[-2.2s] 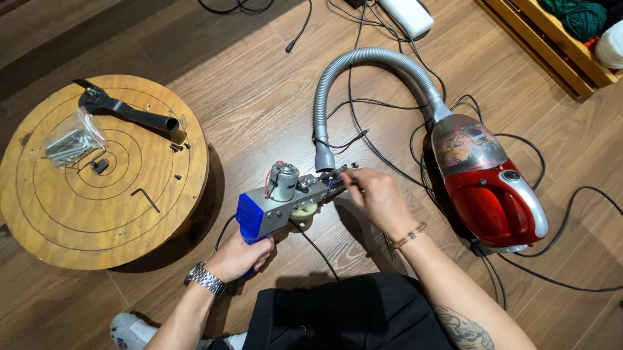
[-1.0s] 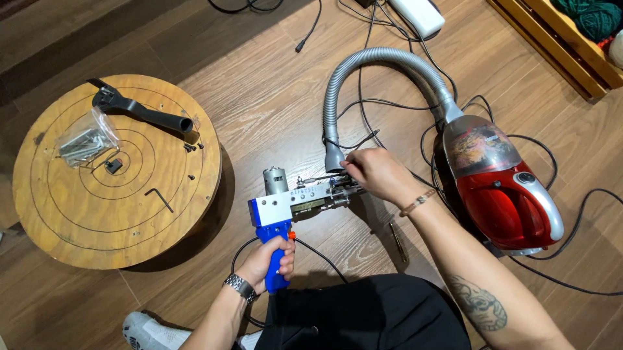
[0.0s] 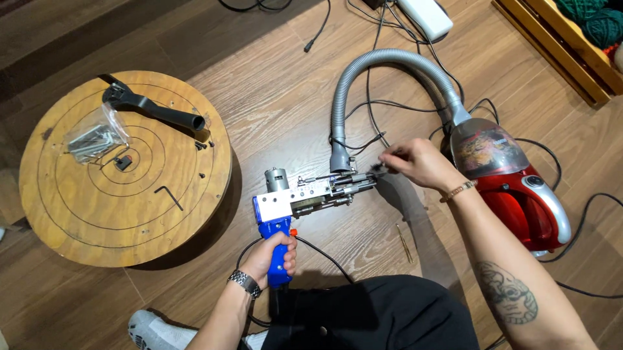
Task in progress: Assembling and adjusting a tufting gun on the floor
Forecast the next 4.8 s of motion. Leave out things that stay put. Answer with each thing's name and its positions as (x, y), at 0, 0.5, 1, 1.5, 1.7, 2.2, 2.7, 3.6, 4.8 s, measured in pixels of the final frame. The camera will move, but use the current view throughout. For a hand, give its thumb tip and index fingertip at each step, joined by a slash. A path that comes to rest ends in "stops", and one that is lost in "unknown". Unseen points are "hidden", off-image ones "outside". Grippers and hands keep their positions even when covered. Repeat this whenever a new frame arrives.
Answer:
tufting gun with blue handle: (288, 202) (287, 203) (279, 213) (275, 211) (273, 211) (283, 224) (281, 227) (278, 224) (276, 225)
small black cleaning brush: (380, 167) (386, 175) (379, 184) (383, 174) (382, 175) (393, 174) (378, 173) (365, 193) (365, 192)
left hand: (293, 241)/(288, 248) (293, 242)/(287, 250) (292, 250)/(289, 256) (287, 249)/(281, 256) (286, 247)/(281, 253) (275, 244)/(284, 258) (258, 240)/(278, 252) (253, 233)/(271, 245) (253, 235)/(271, 245)
right hand: (380, 158)/(381, 162) (390, 168)/(388, 171) (380, 184)/(374, 182) (390, 172)/(385, 171) (389, 176)/(384, 176) (400, 174)/(397, 174) (380, 170)/(376, 172) (369, 199)/(365, 194) (367, 202)/(362, 193)

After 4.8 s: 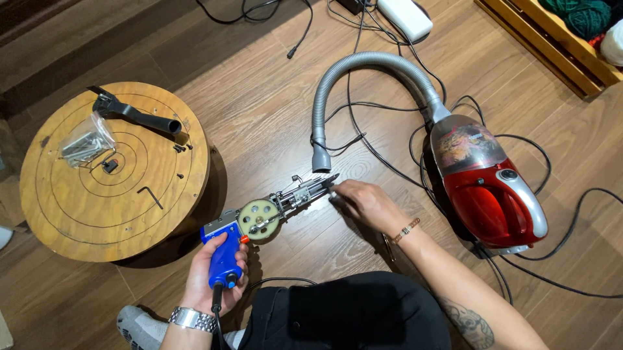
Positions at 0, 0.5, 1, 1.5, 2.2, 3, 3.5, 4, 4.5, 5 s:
tufting gun with blue handle: (249, 224) (249, 222) (249, 231) (252, 239) (249, 219) (258, 215) (266, 227) (274, 248) (280, 255) (281, 256)
small black cleaning brush: (333, 191) (328, 193) (356, 174) (357, 177) (351, 176) (352, 171) (359, 171) (355, 176) (341, 175) (350, 165)
left hand: (226, 233)/(244, 243) (228, 232)/(244, 247) (245, 253)/(251, 260) (251, 263)/(254, 265) (258, 269)/(256, 267) (242, 253)/(231, 257) (236, 255)/(223, 262) (242, 261)/(250, 243) (232, 255)/(245, 245) (233, 255)/(246, 245)
right hand: (335, 199)/(331, 192) (333, 201)/(325, 194) (362, 170)/(354, 174) (357, 172)/(355, 176) (349, 169)/(347, 177) (345, 168)/(343, 174) (356, 166)/(356, 173) (352, 174)/(349, 180) (333, 176)/(335, 183) (347, 157)/(361, 171)

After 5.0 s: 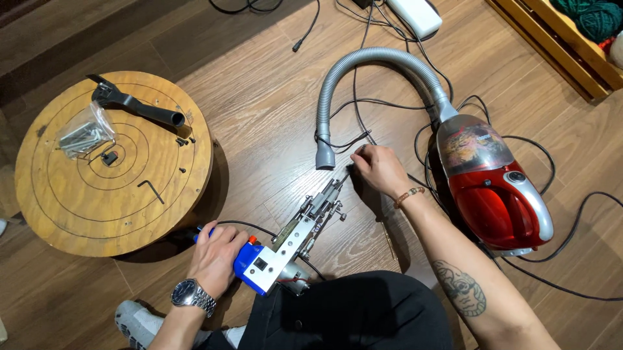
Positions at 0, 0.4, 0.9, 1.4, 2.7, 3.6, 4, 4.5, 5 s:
tufting gun with blue handle: (282, 253) (283, 249) (281, 247) (281, 247) (276, 230) (265, 226) (258, 220) (260, 227) (249, 228)
small black cleaning brush: (355, 162) (353, 165) (352, 163) (338, 167) (367, 159) (362, 166) (373, 156) (406, 147) (351, 171)
left hand: (234, 251)/(248, 240) (234, 259)/(247, 244) (239, 254)/(245, 250) (239, 255)/(244, 250) (255, 262)/(255, 241) (249, 262)/(241, 246) (253, 260)/(247, 253) (259, 259)/(266, 274) (252, 259)/(257, 270)
right hand: (352, 154)/(366, 168) (349, 162)/(353, 170) (350, 155)/(359, 167) (332, 171)/(340, 181) (360, 154)/(362, 170) (363, 161)/(361, 158) (370, 157)/(366, 153) (412, 146)/(406, 145) (348, 168)/(341, 171)

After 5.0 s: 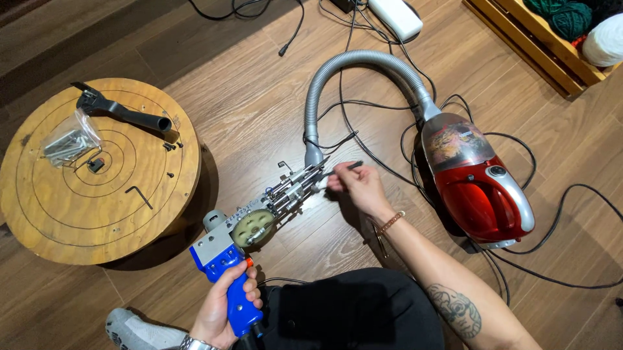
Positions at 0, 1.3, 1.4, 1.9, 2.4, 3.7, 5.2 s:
tufting gun with blue handle: (241, 231) (237, 225) (235, 226) (240, 224) (243, 222) stops
small black cleaning brush: (341, 171) (321, 173) (329, 172) (334, 172) (325, 178) (332, 177) (325, 177)
left hand: (245, 262)/(251, 273) (250, 265)/(253, 273) (249, 266)/(252, 274) (254, 265)/(256, 273) (255, 264)/(255, 271) (258, 262)/(259, 267) (259, 257)/(260, 266)
right hand: (338, 169)/(331, 172) (317, 174)/(316, 181) (324, 169)/(322, 175) (328, 169)/(327, 172) (317, 178)/(315, 178) (324, 175)/(323, 180) (320, 175)/(318, 178)

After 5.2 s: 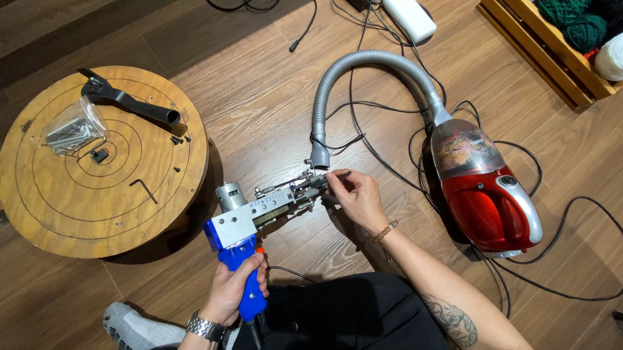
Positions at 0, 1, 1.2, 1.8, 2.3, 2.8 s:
tufting gun with blue handle: (250, 217) (252, 217) (253, 217) (255, 217) (260, 221) (307, 252)
small black cleaning brush: (333, 178) (338, 180) (337, 181) (337, 184) (346, 179) (364, 139)
left hand: (263, 256)/(264, 265) (263, 256)/(267, 265) (263, 256)/(269, 262) (263, 256)/(271, 254) (266, 259)/(271, 246) (261, 285)/(278, 242)
right hand: (329, 176)/(325, 178) (333, 178)/(329, 180) (333, 178)/(327, 185) (330, 182)/(336, 198) (344, 176)/(344, 177) (360, 132)/(361, 142)

